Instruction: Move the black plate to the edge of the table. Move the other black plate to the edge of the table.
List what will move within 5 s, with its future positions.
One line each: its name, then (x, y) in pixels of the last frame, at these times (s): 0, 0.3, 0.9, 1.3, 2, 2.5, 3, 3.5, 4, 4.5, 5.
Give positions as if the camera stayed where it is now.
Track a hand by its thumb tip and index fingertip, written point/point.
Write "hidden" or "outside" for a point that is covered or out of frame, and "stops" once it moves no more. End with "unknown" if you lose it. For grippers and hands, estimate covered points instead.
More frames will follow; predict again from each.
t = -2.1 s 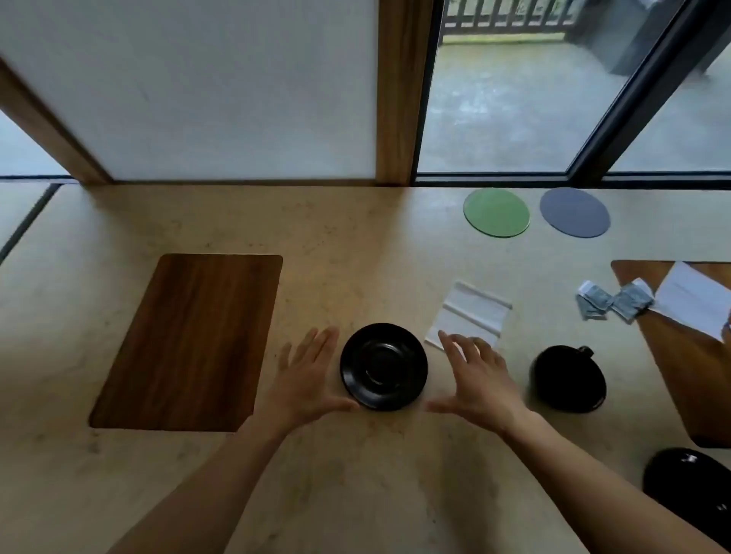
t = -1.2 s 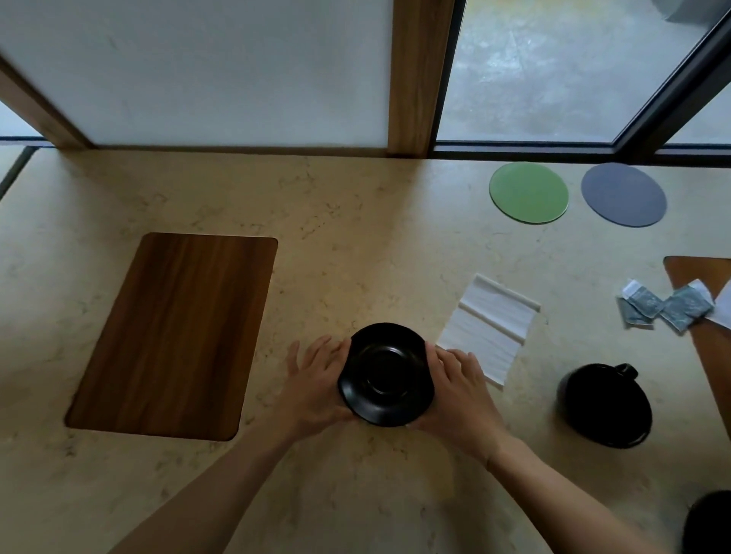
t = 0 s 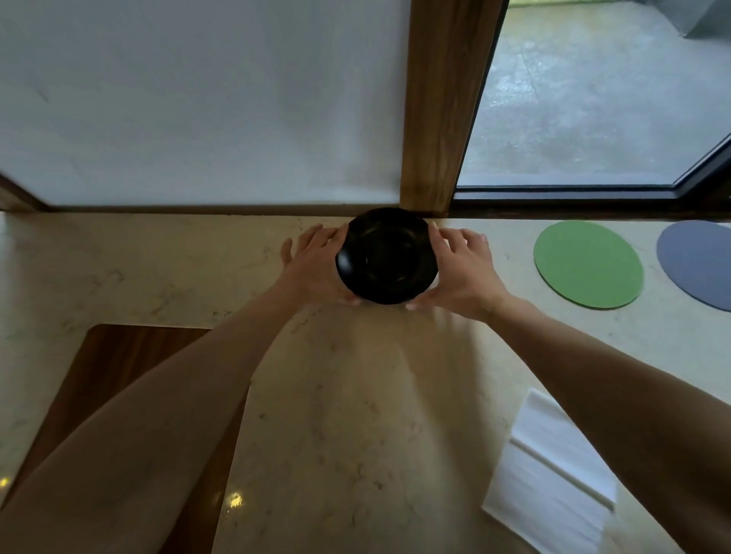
black saucer plate: (387, 256) (379, 247) (374, 249) stops
left hand: (361, 300)/(344, 220) (353, 289)/(337, 212) (348, 290)/(336, 218) (348, 288)/(332, 219) (361, 319)/(343, 252) outside/(642, 415) unknown
right hand: (404, 300)/(428, 219) (395, 289)/(421, 212) (388, 289)/(410, 219) (388, 288)/(411, 220) (436, 332)/(448, 269) outside unknown

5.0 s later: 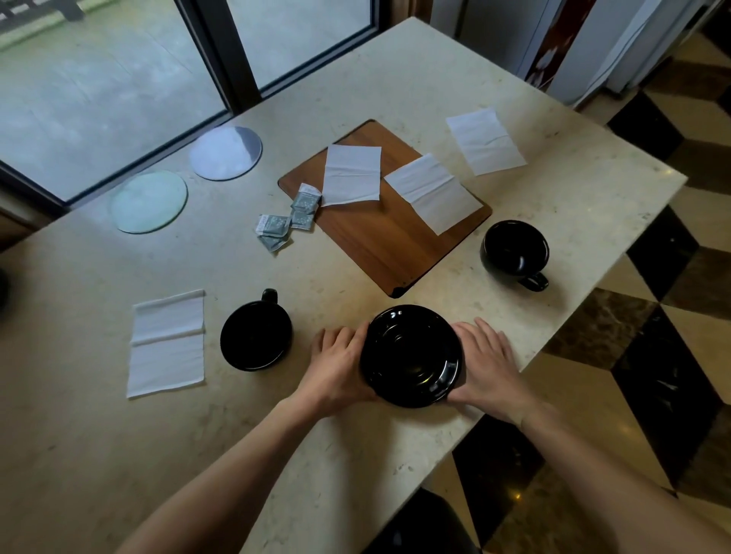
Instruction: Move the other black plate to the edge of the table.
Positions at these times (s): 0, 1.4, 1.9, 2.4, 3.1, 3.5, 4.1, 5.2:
glossy black saucer plate: (411, 355) (94, 396) outside (24, 289) (51, 244) (58, 243) (61, 243) (52, 242)
left hand: (391, 398)/(369, 316) (91, 475)/(2, 397) outside (24, 343)/outside (43, 284)/(10, 241) (49, 283)/(9, 237) (54, 282)/(13, 240) (52, 329)/outside
right hand: (434, 393)/(451, 320) (149, 422)/(84, 338) (50, 397)/outside (71, 311)/(30, 257) (89, 265)/(90, 220) (103, 263)/(86, 211) (102, 262)/(81, 214) (119, 275)/(116, 226)

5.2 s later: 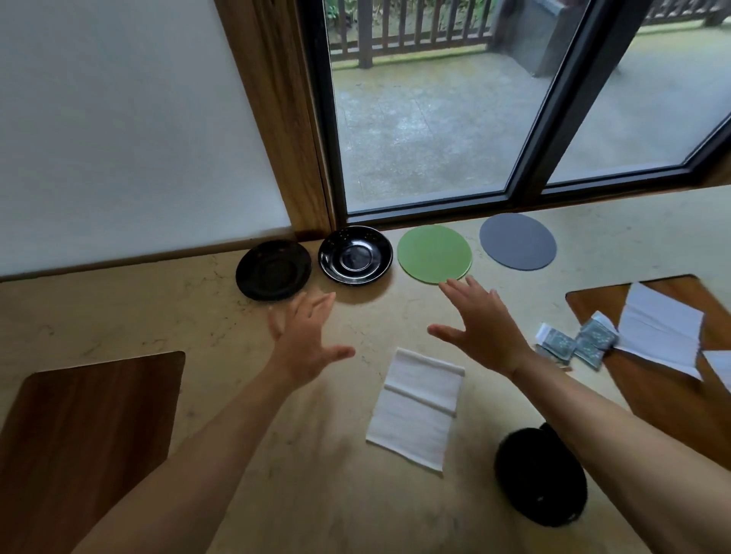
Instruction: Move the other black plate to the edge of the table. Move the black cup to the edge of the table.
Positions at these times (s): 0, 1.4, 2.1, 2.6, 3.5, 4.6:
black cup: (540, 475) (540, 475) (530, 469) (507, 454) (306, 368) (263, 250)
left hand: (359, 348)/(332, 291) (566, 536)/(487, 454) (574, 526)/(495, 454) (537, 514)/(481, 430) (288, 422)/(275, 340) (248, 277)/(241, 230)
right hand: (432, 331)/(445, 284) (587, 449)/(559, 410) (564, 436)/(546, 421) (548, 429)/(536, 420) (349, 358)/(348, 351) (291, 239)/(293, 235)

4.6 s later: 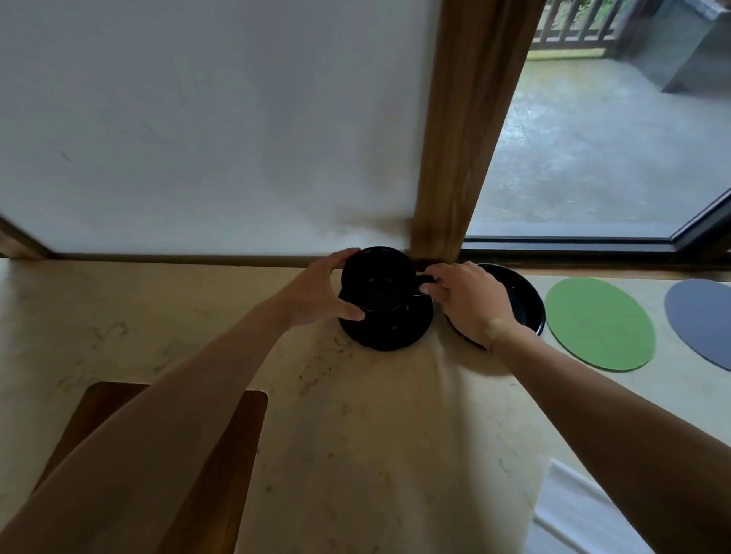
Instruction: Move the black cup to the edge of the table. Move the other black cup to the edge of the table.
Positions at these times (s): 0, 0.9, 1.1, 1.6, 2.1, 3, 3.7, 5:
black cup: (379, 281) (383, 294) (384, 294) (385, 294) (385, 295) (379, 287) stops
left hand: (361, 316)/(356, 251) (372, 328)/(366, 263) (376, 329)/(368, 263) (380, 330)/(368, 261) (380, 333)/(361, 258) outside/(555, 429) unknown
right hand: (424, 278)/(422, 270) (425, 293)/(423, 287) (425, 296)/(423, 287) (428, 295)/(426, 285) (425, 297)/(427, 288) outside/(724, 476) unknown

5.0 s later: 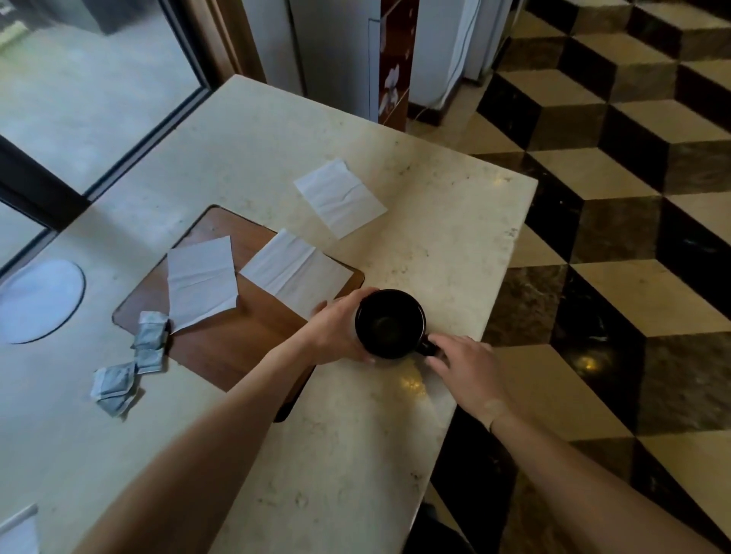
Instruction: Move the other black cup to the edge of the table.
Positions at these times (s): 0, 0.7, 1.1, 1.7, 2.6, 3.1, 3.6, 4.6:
black cup: (389, 323) (361, 318) (223, 371) outside outside outside outside outside
left hand: (375, 362)/(377, 291) (370, 366)/(338, 289) (251, 426)/(184, 349) outside outside outside outside outside
right hand: (425, 350)/(424, 331) (416, 323)/(406, 308) (301, 349)/(279, 335) outside outside outside outside outside

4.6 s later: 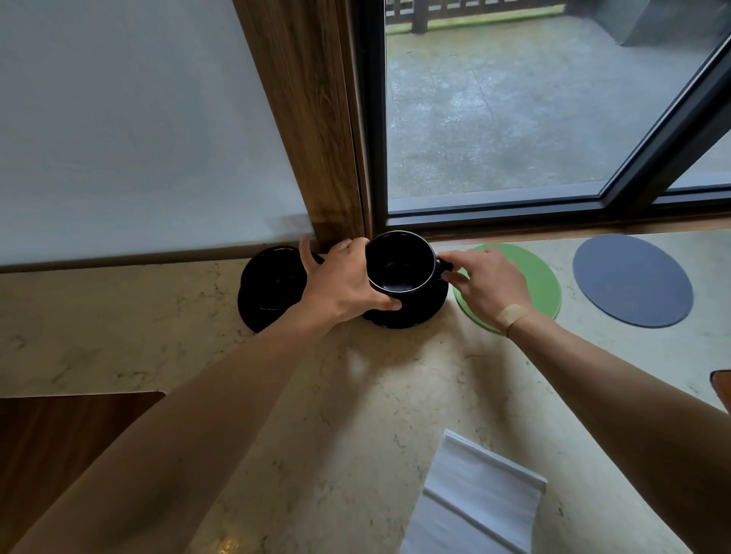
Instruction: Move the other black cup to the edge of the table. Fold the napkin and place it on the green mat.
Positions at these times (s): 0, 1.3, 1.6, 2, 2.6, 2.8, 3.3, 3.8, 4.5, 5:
white paper napkin: (476, 503) (476, 503) (476, 503) (476, 503) (476, 503) (464, 522) (472, 521) outside outside outside
left hand: (405, 298)/(376, 248) (390, 294)/(350, 222) (337, 338)/(311, 292) (325, 489)/(319, 443) (421, 521)/(424, 500) (424, 504)/(436, 489) (439, 491)/(440, 479) (437, 535)/(439, 546) outside outside/(411, 538)
right hand: (446, 269)/(434, 258) (453, 280)/(459, 242) (482, 338)/(485, 304) (540, 501)/(536, 457) outside/(531, 546) outside/(522, 547) (519, 545)/(523, 542) outside outside outside

